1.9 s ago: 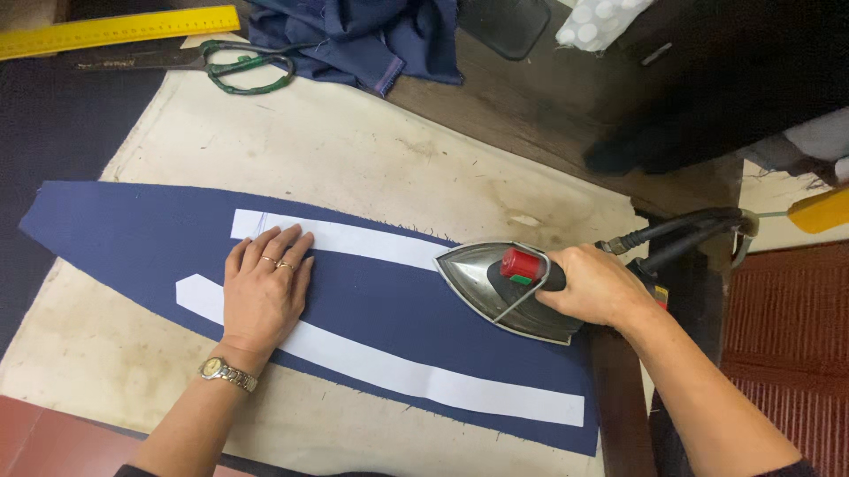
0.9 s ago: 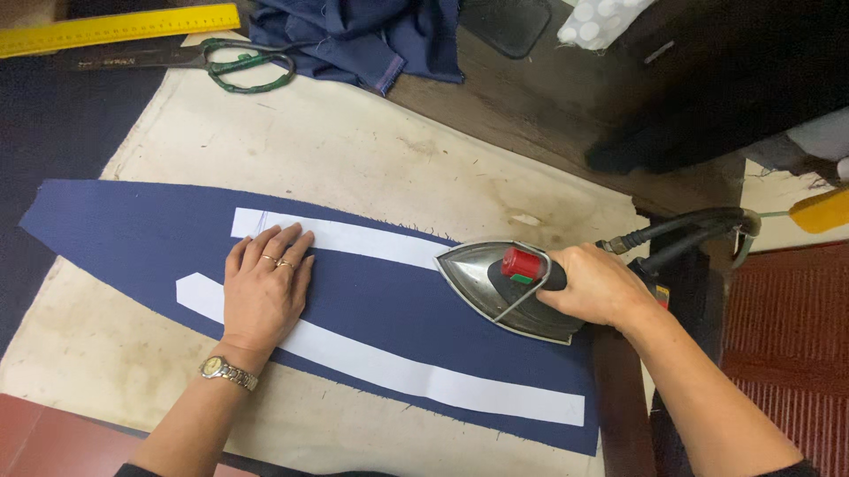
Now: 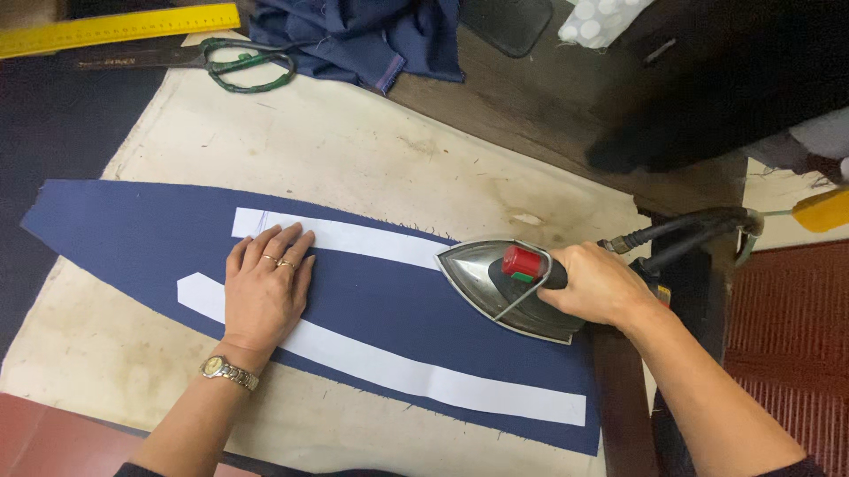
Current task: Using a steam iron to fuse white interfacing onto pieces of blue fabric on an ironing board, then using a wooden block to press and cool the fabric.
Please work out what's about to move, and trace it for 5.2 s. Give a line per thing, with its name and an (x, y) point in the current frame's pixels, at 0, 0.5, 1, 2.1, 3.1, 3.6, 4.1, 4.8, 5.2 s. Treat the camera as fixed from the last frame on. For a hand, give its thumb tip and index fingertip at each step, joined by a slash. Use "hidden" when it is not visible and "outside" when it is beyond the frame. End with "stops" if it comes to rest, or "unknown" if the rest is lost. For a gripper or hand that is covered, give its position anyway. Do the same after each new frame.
steam iron with red knob: (523, 286) (512, 282) (467, 263) (487, 268) (483, 264) (490, 267) (500, 269) (502, 266) (490, 256)
long dark wooden block: (622, 404) (622, 404) (622, 404) (622, 404) (622, 404) (622, 404) (687, 383) (693, 334) (675, 328)
left hand: (307, 258)/(311, 235) (308, 258)/(310, 235) (305, 258)/(307, 237) (467, 262)/(488, 221) (471, 261)/(481, 244) (485, 259)/(493, 247) (487, 257)/(497, 244) (505, 265)/(500, 246) (528, 265)/(529, 257)
right hand: (538, 290)/(549, 290) (527, 285)/(541, 283) (475, 264)/(490, 266) (492, 273)/(496, 237) (476, 280)/(490, 225) (625, 342)/(656, 328) (624, 389)/(655, 356) (621, 341)/(609, 296) (619, 340)/(604, 296)

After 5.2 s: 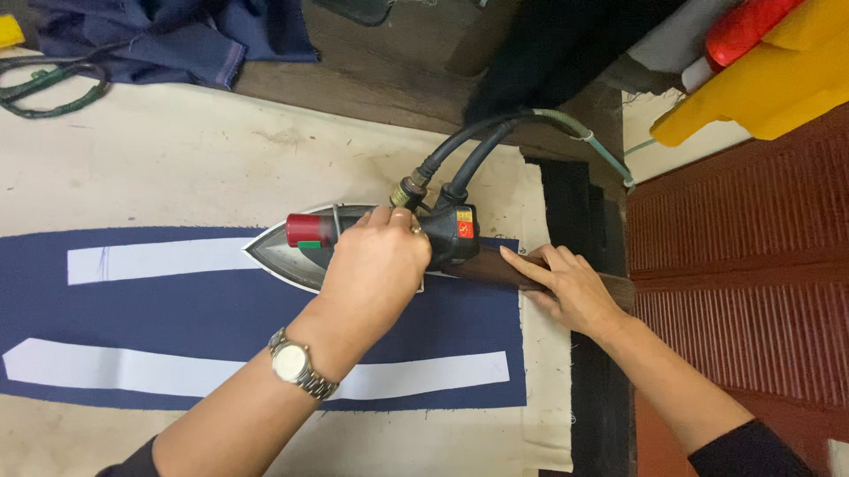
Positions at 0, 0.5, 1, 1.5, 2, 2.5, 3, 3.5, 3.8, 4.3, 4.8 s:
long dark wooden block: (533, 277) (533, 275) (556, 283) (576, 277) (577, 264) (535, 277) (530, 278) (537, 279) (554, 282) (569, 262) (559, 268)
right hand: (529, 294)/(507, 255) (534, 293)/(506, 254) (560, 305)/(542, 261) (574, 286)/(576, 243) (560, 276)/(562, 232) (519, 292)/(503, 255) (516, 295)/(493, 264) (519, 295)/(497, 263) (535, 299)/(515, 263) (566, 267)/(555, 234) (547, 289)/(538, 242)

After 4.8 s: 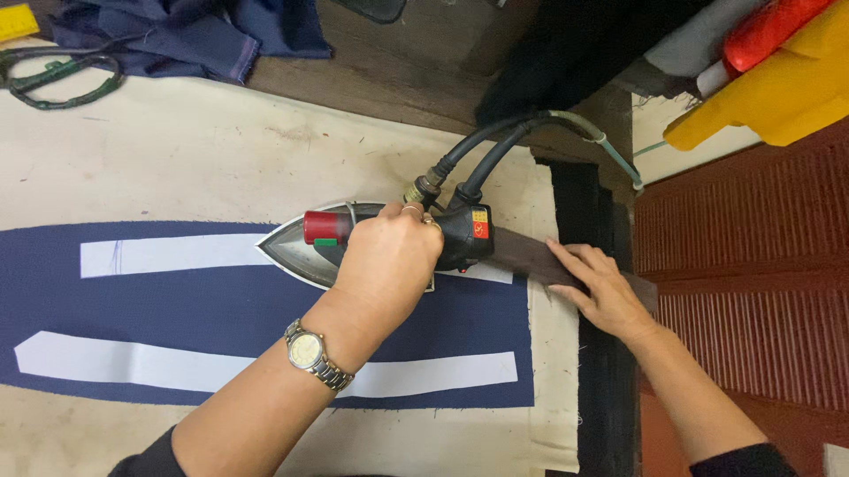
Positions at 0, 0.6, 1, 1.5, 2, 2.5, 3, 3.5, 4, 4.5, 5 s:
steam iron with red knob: (375, 241) (376, 243) (373, 245) (365, 251) (361, 256) (359, 257) stops
long dark wooden block: (568, 269) (543, 276) (465, 280) stops
left hand: (421, 231)/(419, 238) (420, 231)/(419, 236) (402, 229)/(404, 205) (312, 337)/(330, 335) (349, 286)/(345, 279) (353, 285)/(352, 280) (354, 281)/(358, 273) (335, 305)/(342, 284) (191, 324)/(189, 298) (197, 299)/(194, 268) (228, 294)/(228, 264)
right hand: (554, 289)/(546, 243) (529, 282)/(523, 235) (418, 249)/(393, 197) (379, 254)/(345, 214) (375, 254)/(360, 221) (376, 255)/(365, 227) (375, 254)/(361, 230) (376, 260)/(354, 214) (368, 258)/(369, 243) (365, 260)/(378, 250) (361, 255)/(380, 253)

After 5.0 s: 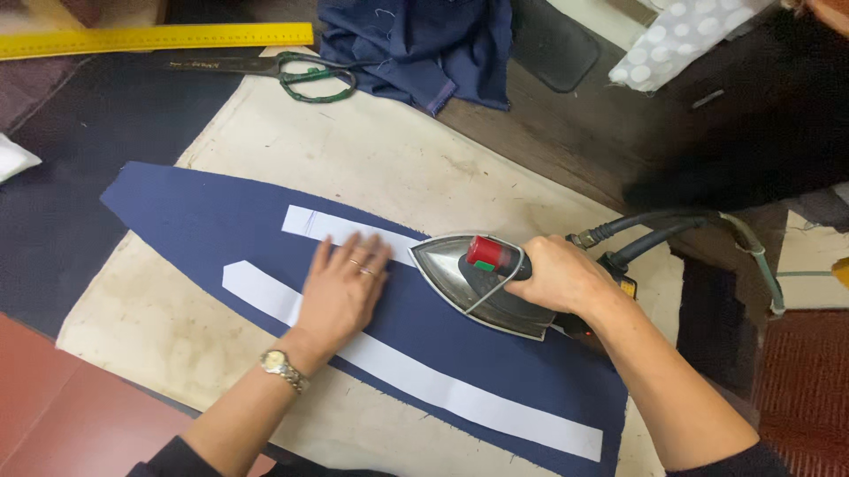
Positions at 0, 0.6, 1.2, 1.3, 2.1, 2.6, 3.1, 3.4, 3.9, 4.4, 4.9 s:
left hand: (382, 275)/(388, 251) (330, 267)/(338, 241) (329, 267)/(339, 239) (329, 266)/(339, 239) (329, 265)/(339, 239) (329, 266)/(339, 240) (330, 266)/(339, 240) (337, 267)/(342, 241) (388, 282)/(397, 256) stops

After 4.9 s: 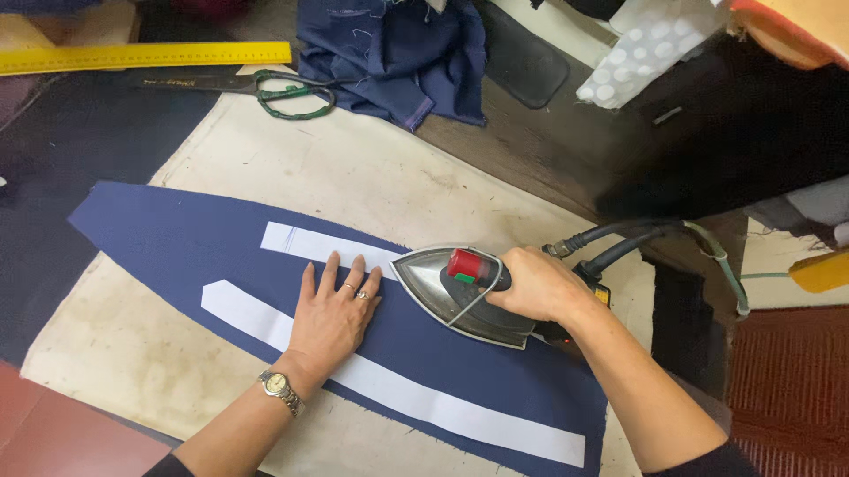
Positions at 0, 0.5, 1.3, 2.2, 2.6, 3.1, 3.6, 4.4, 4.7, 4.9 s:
left hand: (374, 297)/(379, 271) (373, 299)/(375, 271) (372, 298)/(375, 271) (325, 288)/(330, 260) (332, 295)/(335, 271) (330, 294)/(338, 269) (330, 291)/(332, 265) (328, 290)/(327, 266) stops

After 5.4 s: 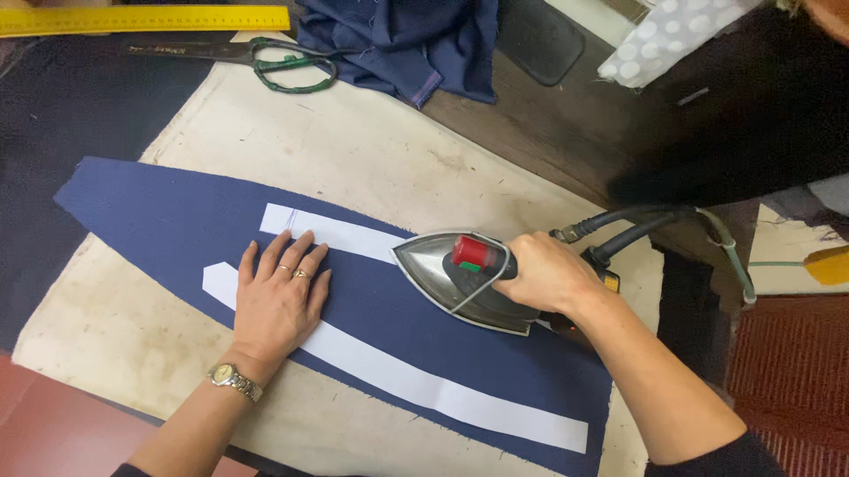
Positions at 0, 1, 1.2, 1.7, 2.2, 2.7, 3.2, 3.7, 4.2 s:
steam iron with red knob: (482, 280) (442, 252) (441, 253) (445, 255) (447, 254) (439, 256) stops
long dark wooden block: (572, 330) (572, 330) (638, 352) (610, 341) (590, 335) stops
left hand: (324, 272)/(322, 248) (476, 269)/(495, 249) (480, 277)/(495, 253) (481, 279)/(494, 251) (484, 274)/(496, 249) (486, 260)/(491, 247) stops
right hand: (497, 282)/(503, 283) (600, 310)/(614, 268) (631, 365)/(645, 327) (586, 353)/(600, 311) (563, 342)/(559, 304) stops

